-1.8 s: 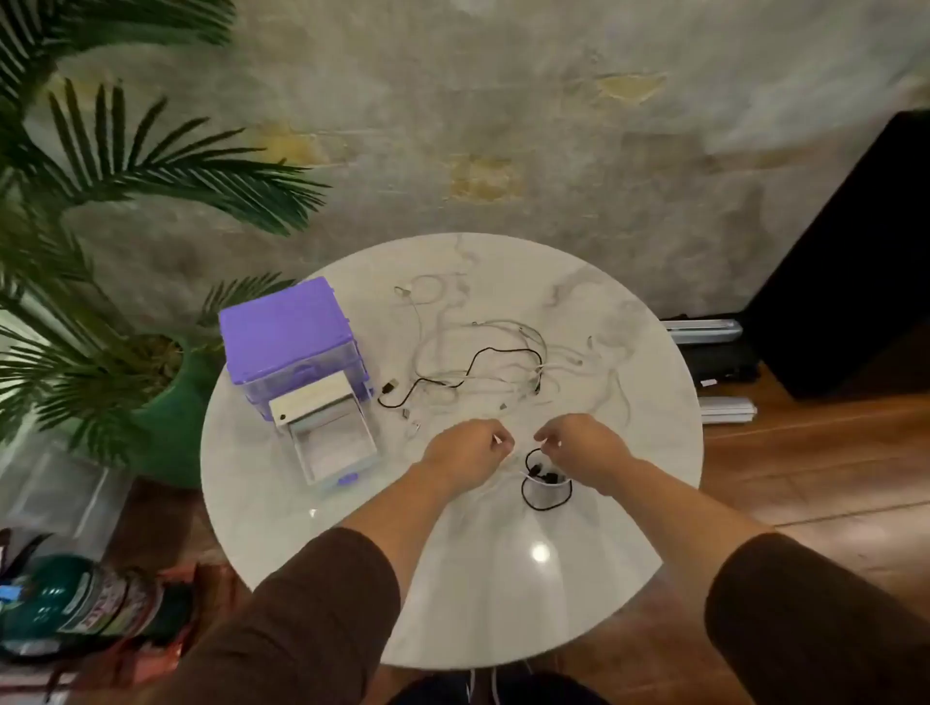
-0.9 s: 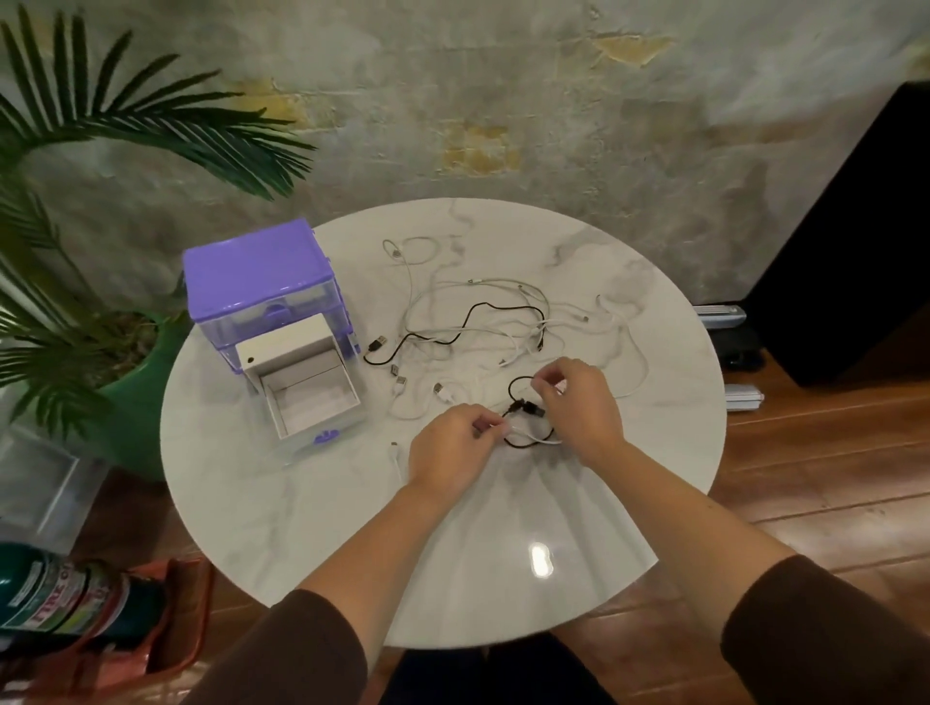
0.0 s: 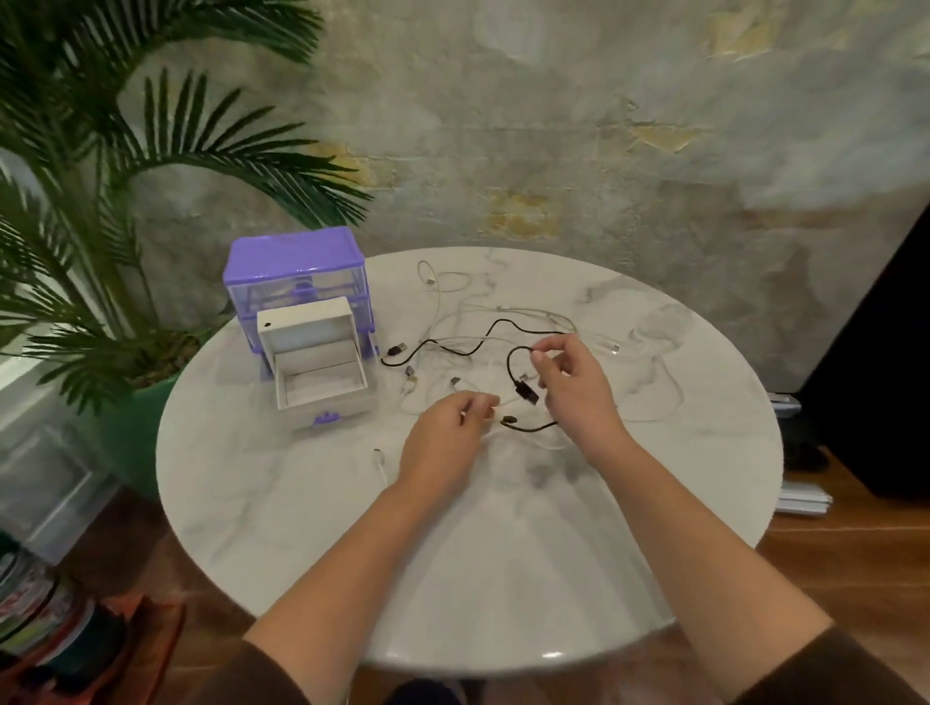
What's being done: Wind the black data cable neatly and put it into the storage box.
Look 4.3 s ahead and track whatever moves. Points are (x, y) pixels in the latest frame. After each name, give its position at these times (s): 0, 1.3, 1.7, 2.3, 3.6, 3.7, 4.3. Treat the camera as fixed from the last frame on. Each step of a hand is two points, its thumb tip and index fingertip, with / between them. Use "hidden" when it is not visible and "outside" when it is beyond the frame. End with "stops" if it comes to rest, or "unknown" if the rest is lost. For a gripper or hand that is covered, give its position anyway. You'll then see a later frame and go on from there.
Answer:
short black data cable: (523, 390) (462, 450) (494, 429) (484, 390) (459, 366) (456, 369) (463, 373)
white data cable: (516, 436) (462, 460) stops
left hand: (486, 392)/(500, 402) (405, 375)/(435, 360) (441, 394)/(468, 388) (470, 383)/(477, 412) (440, 340)/(449, 361) (440, 339)/(449, 362) (451, 343)/(461, 340)
right hand: (536, 351)/(532, 351) (474, 463)/(470, 451) (494, 462)/(474, 458) (488, 355)/(481, 377) (468, 344)/(464, 333) (466, 348)/(460, 342) (475, 350)/(468, 344)

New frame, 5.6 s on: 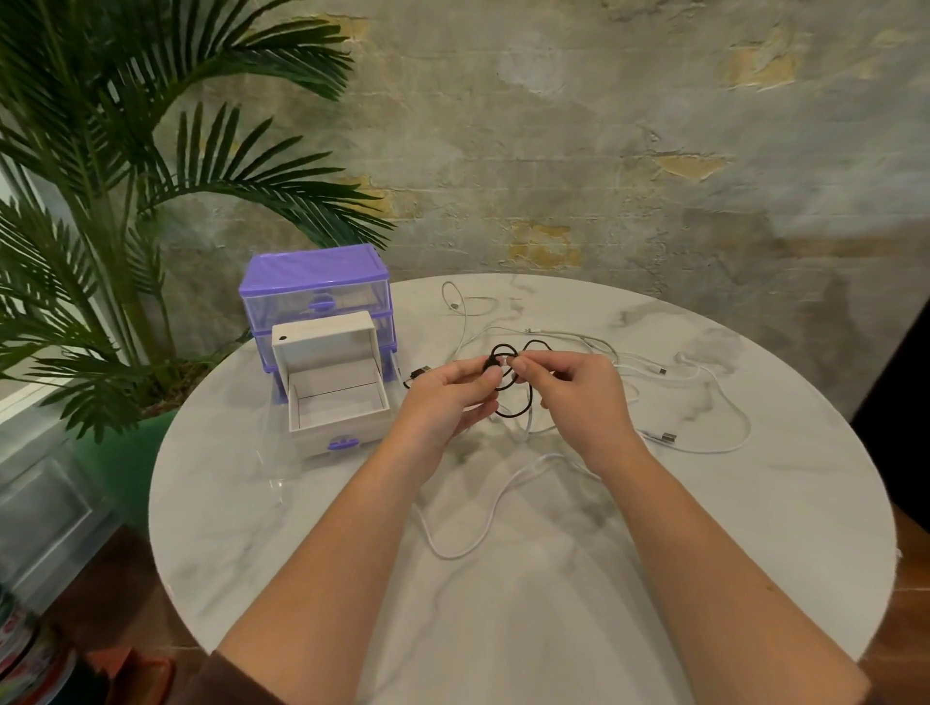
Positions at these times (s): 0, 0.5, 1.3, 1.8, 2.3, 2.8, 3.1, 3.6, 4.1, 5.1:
short black data cable: (507, 378) (513, 386) (508, 355) (511, 356) (496, 361) (479, 354) (493, 364) (497, 366) (509, 384) (514, 378)
left hand: (500, 374)/(502, 364) (495, 361)/(508, 372) (483, 350)/(485, 354) (491, 354)/(496, 359) (478, 351)/(481, 354) (455, 336)/(458, 338) (474, 339)/(478, 341) (481, 345)/(481, 344) (496, 364)/(498, 350) (493, 369)/(499, 370)
right hand: (515, 359)/(509, 354) (517, 356)/(508, 353) (546, 350)/(534, 339) (539, 347)/(520, 338) (499, 401)/(510, 345) (514, 412)/(495, 395) (488, 381)/(495, 378) (510, 361)/(500, 356) (523, 358)/(516, 356) (540, 346)/(530, 337)

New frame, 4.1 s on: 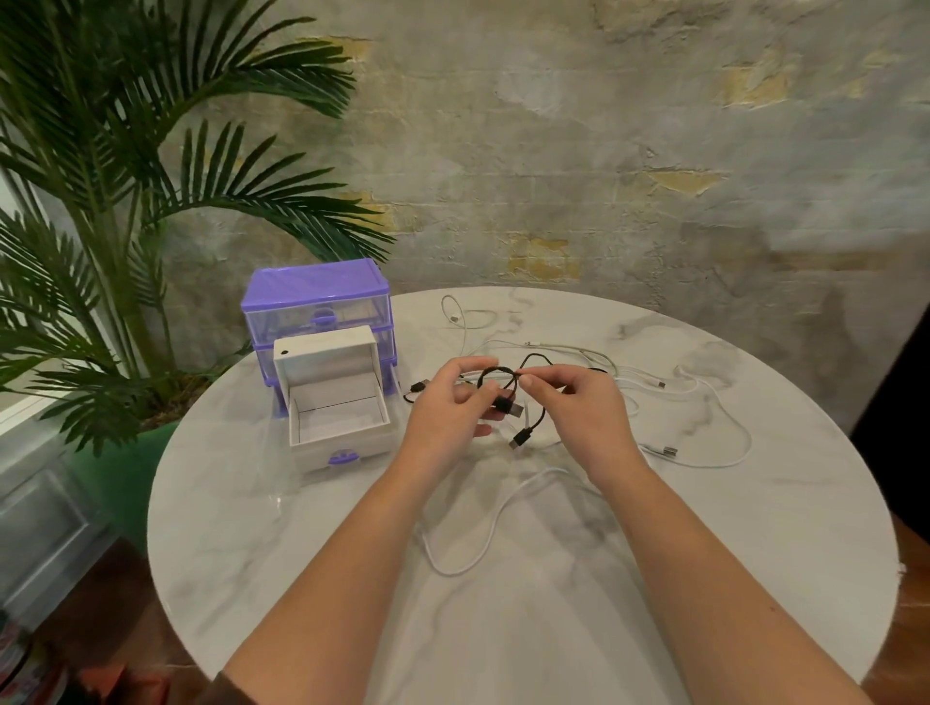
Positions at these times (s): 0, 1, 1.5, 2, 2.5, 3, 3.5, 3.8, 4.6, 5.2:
short black data cable: (509, 398) (514, 392) (517, 386) (517, 385) (495, 379) (496, 384) (505, 383) (501, 386) (498, 380) (511, 382)
left hand: (496, 378)/(498, 364) (493, 383)/(499, 384) (498, 381)/(502, 384) (498, 377)/(503, 381) (468, 363)/(472, 361) (487, 363)/(483, 363) (499, 369)/(503, 380) (496, 364)/(502, 370) (489, 367)/(492, 365) (498, 368)/(504, 371)
right hand: (523, 373)/(516, 370) (540, 361)/(530, 351) (533, 371)/(522, 368) (500, 395)/(506, 371) (496, 426)/(517, 362) (514, 401)/(507, 374) (529, 376)/(517, 364) (525, 376)/(515, 363) (507, 393)/(503, 371) (516, 382)/(523, 351)

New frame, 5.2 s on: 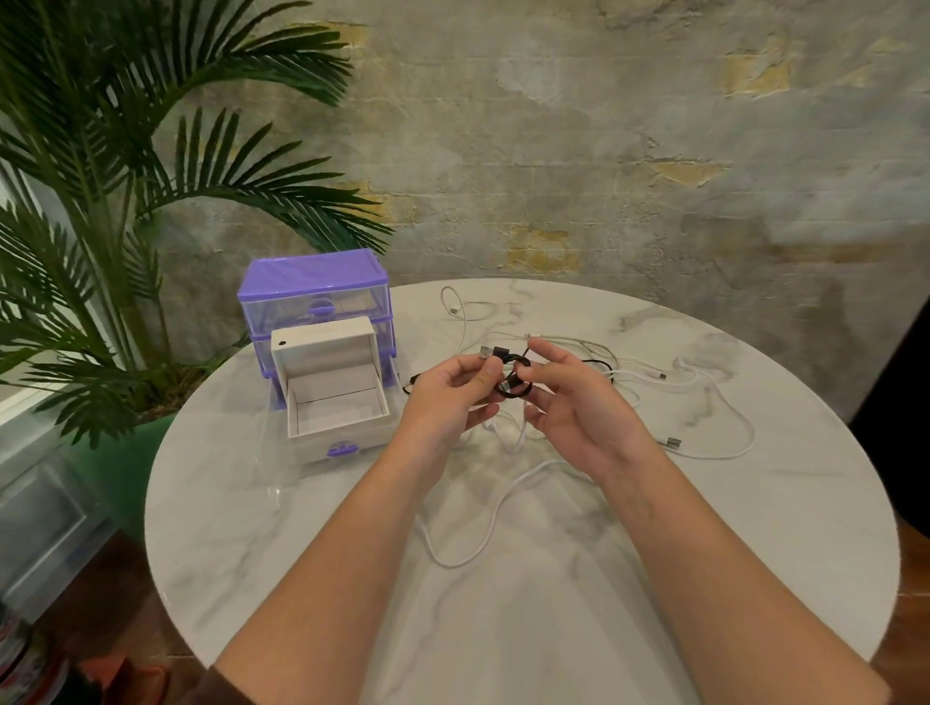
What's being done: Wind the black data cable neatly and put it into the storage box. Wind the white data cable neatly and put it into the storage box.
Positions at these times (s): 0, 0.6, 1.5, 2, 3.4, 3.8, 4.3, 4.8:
short black data cable: (511, 374) (501, 369) (494, 365) (408, 361) (324, 422) stops
white data cable: (522, 432) (522, 432) (522, 432) (522, 432) (522, 432) (522, 432) (523, 414) (524, 360)
left hand: (498, 359)/(504, 362) (485, 352)/(490, 355) (479, 361)/(482, 347) (389, 357)/(389, 350) (279, 406)/(279, 398) (393, 387)/(396, 383) (531, 443)/(523, 427) (477, 338)/(508, 359)
right hand: (517, 373)/(524, 342) (501, 370)/(503, 376) (507, 361)/(507, 351) (426, 349)/(422, 335) (349, 384)/(357, 404) (474, 385)/(476, 396) (533, 398)/(516, 391) (533, 376)/(523, 391)

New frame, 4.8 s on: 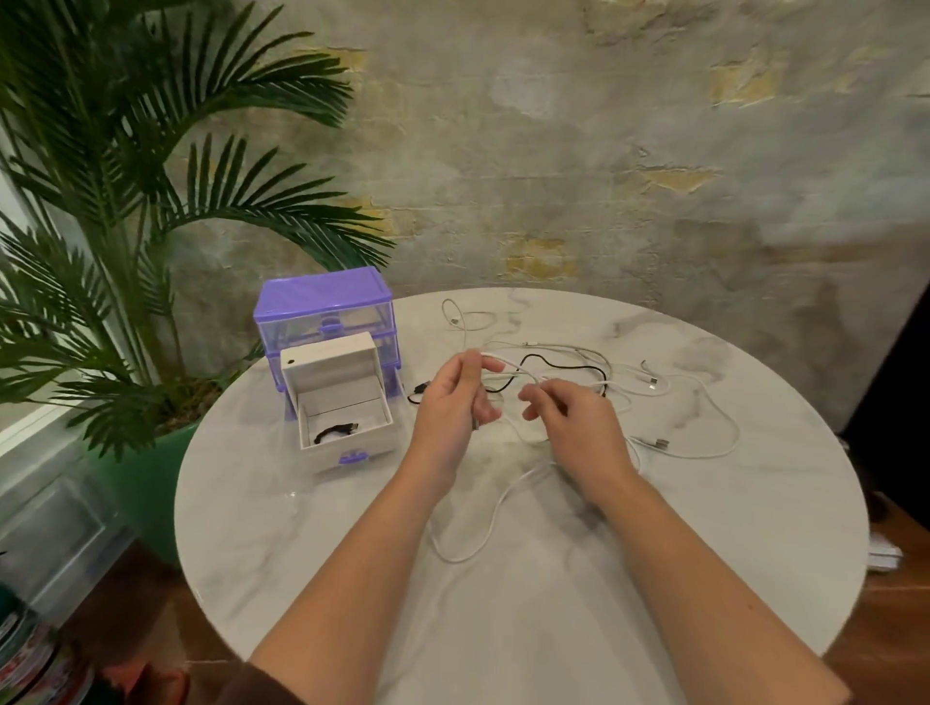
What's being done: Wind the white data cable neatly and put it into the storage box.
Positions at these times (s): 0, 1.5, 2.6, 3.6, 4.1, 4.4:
white data cable: (514, 375) (523, 368) (509, 377) (474, 398) (501, 389) (509, 385)
left hand: (475, 352)/(503, 371) (529, 398)/(529, 411) (461, 362)/(489, 370) (418, 340)/(434, 323) (482, 384)/(501, 410) (476, 373)/(502, 399)
right hand: (528, 385)/(520, 399) (559, 372)/(552, 348) (538, 384)/(542, 352) (499, 405)/(495, 404) (502, 376)/(494, 360) (521, 377)/(505, 349)

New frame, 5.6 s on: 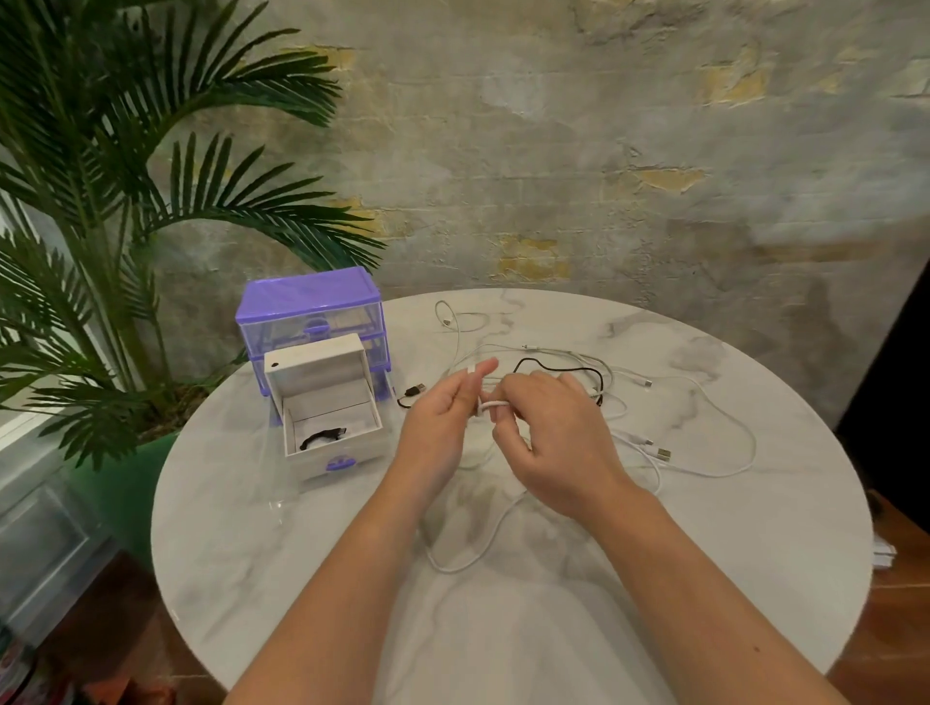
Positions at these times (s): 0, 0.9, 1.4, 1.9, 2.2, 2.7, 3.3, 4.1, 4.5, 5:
white data cable: (488, 404) (483, 396) (482, 395) (483, 399) (480, 391) (477, 394) (495, 399) (507, 384) (497, 383) (496, 396)
left hand: (475, 367)/(497, 363) (464, 364)/(501, 383) (466, 367)/(503, 388) (470, 370)/(510, 386) (465, 372)/(473, 399) (458, 376)/(454, 404) (478, 367)/(501, 404) (505, 394)/(498, 367) (497, 390)/(483, 361) (483, 385)/(491, 385)
right hand: (501, 407)/(490, 412) (510, 375)/(493, 369) (494, 384)/(480, 401) (487, 390)/(476, 413) (495, 393)/(497, 417) (489, 392)/(480, 420) (510, 383)/(493, 389) (527, 382)/(514, 403) (517, 385)/(502, 402) (512, 385)/(495, 392)

